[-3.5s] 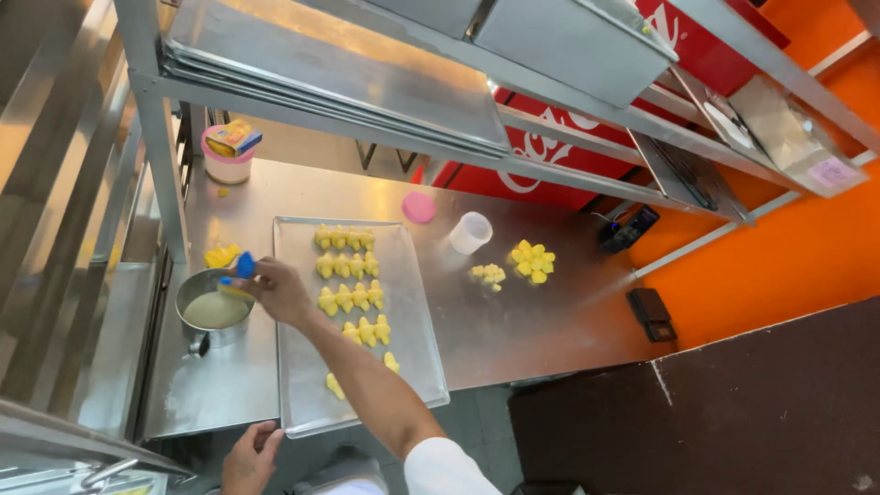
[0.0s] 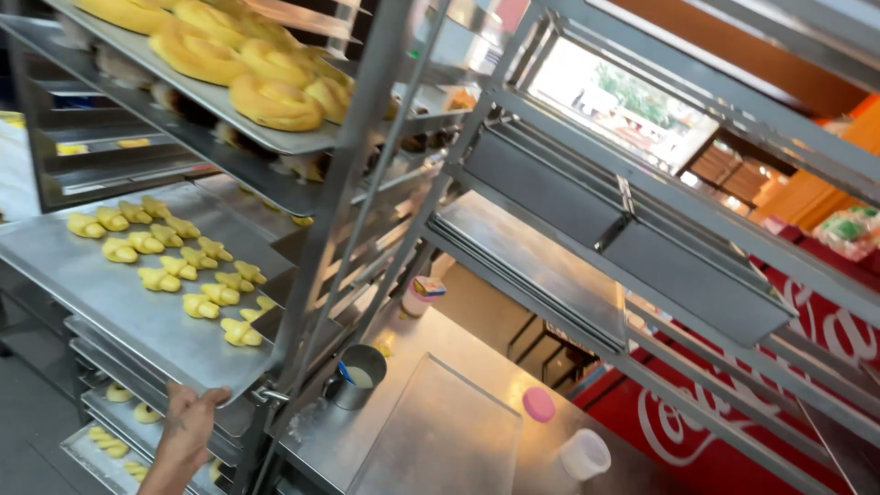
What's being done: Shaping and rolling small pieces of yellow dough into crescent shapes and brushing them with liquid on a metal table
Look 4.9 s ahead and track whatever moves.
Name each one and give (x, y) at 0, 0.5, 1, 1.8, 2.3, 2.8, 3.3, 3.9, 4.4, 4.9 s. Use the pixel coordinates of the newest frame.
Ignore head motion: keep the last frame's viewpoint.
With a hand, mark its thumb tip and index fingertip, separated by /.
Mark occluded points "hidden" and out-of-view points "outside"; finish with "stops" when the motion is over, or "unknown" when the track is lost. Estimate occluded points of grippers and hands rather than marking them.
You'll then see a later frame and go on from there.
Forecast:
metal baking tray with dough crescents: (154, 282) (300, 367) hidden hidden hidden hidden hidden hidden hidden hidden

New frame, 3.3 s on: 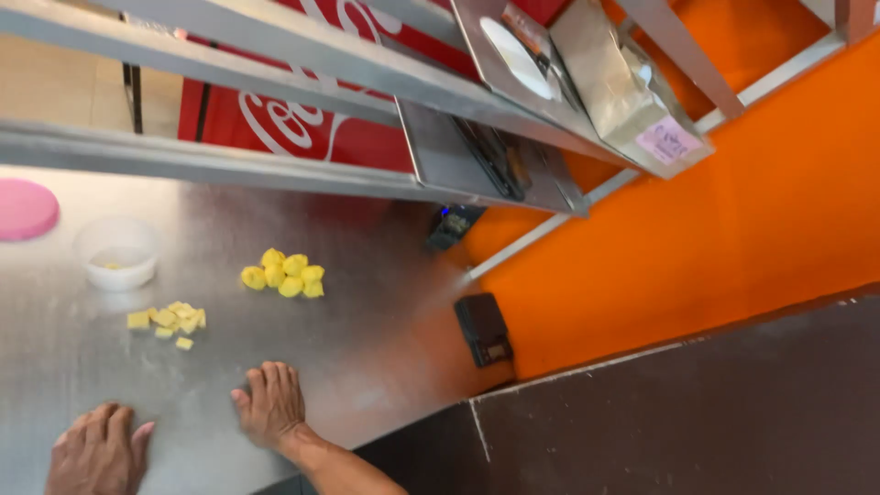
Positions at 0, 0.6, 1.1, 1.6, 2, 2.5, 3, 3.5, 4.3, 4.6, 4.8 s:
yellow dough piece: hidden (146, 389) (88, 489) (66, 465) (71, 441) (70, 437) (58, 443) (43, 420) (60, 463) (89, 463) (98, 454)
yellow dough piece: hidden hidden (258, 430) (254, 408) (263, 397) (263, 400) (258, 400) (291, 363) (274, 420) (243, 428) (242, 420)
left hand: (148, 425)/(124, 418) (141, 401)/(88, 367) (142, 481)/(122, 433) (117, 447)/(94, 399) (84, 374)/(70, 342) (80, 391)/(85, 356) (54, 400)/(51, 366) (23, 367)/(20, 334) (92, 432)/(66, 406) (77, 439)/(95, 424) (91, 424)/(103, 411)
right hand: (236, 392)/(252, 382) (222, 375)/(233, 342) (240, 447)/(247, 402) (240, 411)/(249, 373) (245, 365)/(252, 335) (254, 376)/(264, 346) (263, 388)/(274, 361) (294, 330)/(302, 312) (253, 404)/(251, 388) (248, 396)/(243, 396) (243, 393)/(250, 392)

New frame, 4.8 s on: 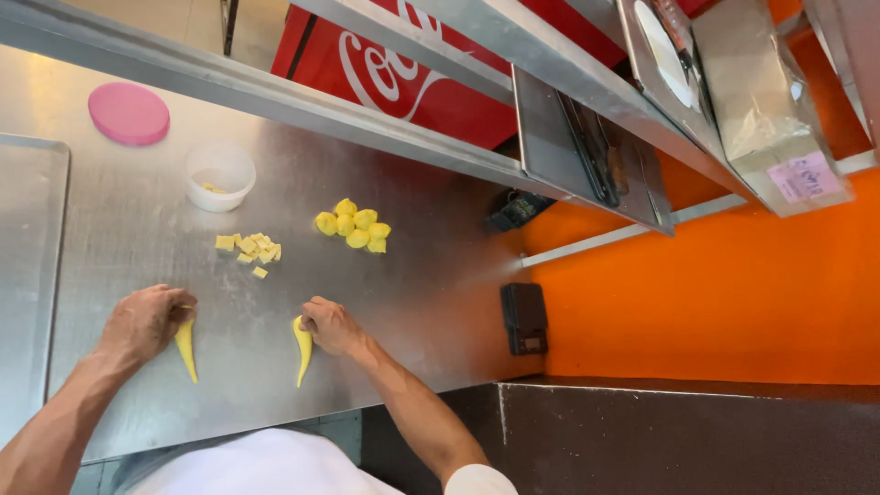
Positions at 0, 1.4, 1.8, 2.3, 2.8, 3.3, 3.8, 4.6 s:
yellow dough piece: (184, 344) (171, 341) (177, 343) (155, 342) (160, 336) (157, 343) (163, 341) (167, 342)
yellow dough piece: (303, 348) (306, 339) (302, 346) (295, 329) (299, 334) (299, 343) (302, 346) (308, 352)
left hand: (180, 316)/(191, 308) (158, 321)/(179, 306) (174, 327)/(178, 320) (214, 288)/(203, 259) (156, 325)/(135, 320) (149, 382)/(144, 375) (165, 447)/(152, 408) (163, 439)/(173, 401)
right hand: (305, 324)/(311, 324) (303, 313)/(300, 305) (263, 296)/(278, 282) (253, 278)/(270, 272) (304, 346)/(310, 352) (295, 383)/(304, 386) (292, 409)/(310, 394) (283, 453)/(287, 420)

